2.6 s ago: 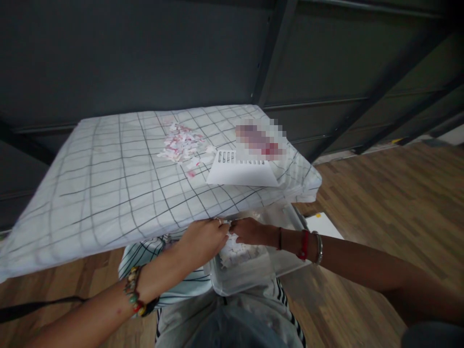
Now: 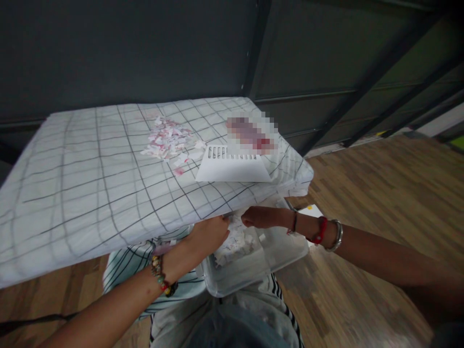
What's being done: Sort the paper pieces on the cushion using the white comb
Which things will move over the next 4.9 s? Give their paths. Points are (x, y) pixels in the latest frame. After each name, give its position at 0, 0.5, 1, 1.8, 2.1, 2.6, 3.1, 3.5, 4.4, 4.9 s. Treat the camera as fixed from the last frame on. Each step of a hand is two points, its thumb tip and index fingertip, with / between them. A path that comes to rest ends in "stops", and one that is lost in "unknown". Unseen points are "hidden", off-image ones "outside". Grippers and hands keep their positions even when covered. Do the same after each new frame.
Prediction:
left hand: (225, 228)/(226, 225) (224, 230)/(225, 228) (224, 230)/(224, 228) (225, 232)/(224, 228) (224, 230)/(223, 228) (223, 228)/(221, 226) (221, 230)/(221, 229) (222, 230)/(221, 227) (179, 166)/(174, 170) (141, 144)/(141, 144)

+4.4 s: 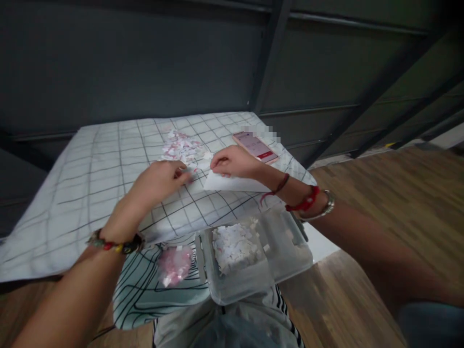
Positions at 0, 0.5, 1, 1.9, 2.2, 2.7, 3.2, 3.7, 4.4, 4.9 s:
white plastic comb: (238, 179) (238, 179) (238, 179) (210, 140) (198, 128) (214, 144) (206, 143) (184, 158) (195, 171) (194, 174)
left hand: (190, 175)/(185, 179) (157, 155)/(157, 155) (164, 162)/(165, 150) (158, 160)/(161, 150) (156, 161)/(158, 151) (157, 164)/(158, 154) (157, 165)/(160, 156) (156, 166)/(160, 157) (156, 166)/(161, 161) (156, 166)/(161, 161)
right hand: (214, 171)/(212, 173) (214, 149)/(214, 156) (231, 153)/(231, 154) (221, 129)/(224, 133) (210, 116)/(211, 121) (230, 135)/(222, 134) (236, 138)/(226, 143) (217, 152)/(208, 162) (236, 157)/(224, 167) (235, 160)/(224, 170)

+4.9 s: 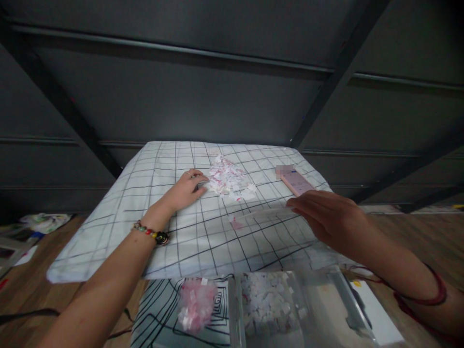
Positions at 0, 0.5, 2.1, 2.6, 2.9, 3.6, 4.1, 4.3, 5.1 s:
white plastic comb: (262, 214) (261, 206) (254, 247) (272, 193) (268, 185) (264, 189) (272, 189) (271, 185) (272, 183)
left hand: (207, 187)/(210, 182) (207, 187)/(210, 183) (180, 248)/(181, 204) (203, 219)/(195, 186) (226, 203)/(220, 170) (224, 209)/(225, 175) (222, 209)/(222, 175) unknown
right hand: (307, 208)/(288, 213) (295, 197)/(282, 203) (298, 242)/(280, 244) (297, 190)/(286, 185) (294, 183)/(282, 180) (296, 183)/(277, 187) (305, 179)/(288, 182) (304, 180)/(288, 183) (301, 178)/(286, 181)

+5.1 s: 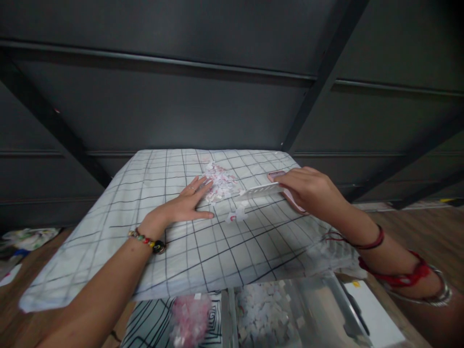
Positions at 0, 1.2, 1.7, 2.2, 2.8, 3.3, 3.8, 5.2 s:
white plastic comb: (261, 191) (268, 206) (256, 217) (267, 228) (294, 270) (270, 186) (272, 196) (269, 225)
right hand: (290, 185)/(275, 188) (296, 199)/(283, 201) (288, 205)/(271, 208) (296, 211)/(281, 218) (352, 261)/(328, 268) (293, 187)/(280, 182) (300, 191)/(287, 192) (295, 209)/(283, 217)

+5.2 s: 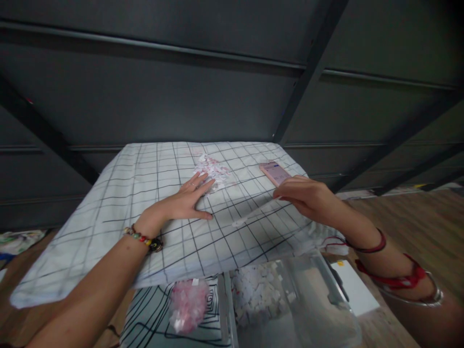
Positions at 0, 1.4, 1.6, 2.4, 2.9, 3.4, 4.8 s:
white plastic comb: (260, 211) (256, 177) (256, 176) (235, 189) (232, 183) (232, 186) (250, 190)
right hand: (284, 194)/(273, 202) (279, 175)/(265, 172) (278, 176)/(266, 171) (261, 183)/(251, 190) (255, 176)/(247, 178) (259, 177)/(248, 182) (276, 183)/(265, 188)

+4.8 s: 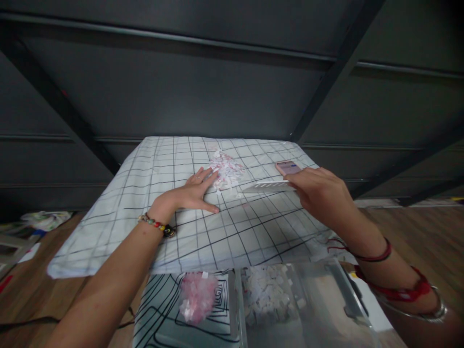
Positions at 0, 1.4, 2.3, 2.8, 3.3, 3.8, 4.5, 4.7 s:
white plastic comb: (268, 188) (268, 185) (266, 186) (264, 200) (258, 190) (247, 184) (251, 189) (248, 186)
right hand: (298, 182)/(284, 187) (296, 182)/(284, 183) (292, 182)/(282, 185) (295, 195)/(281, 198) (287, 185)/(275, 189) (280, 180)/(266, 183) (283, 180)/(267, 188) (285, 178)/(268, 186)

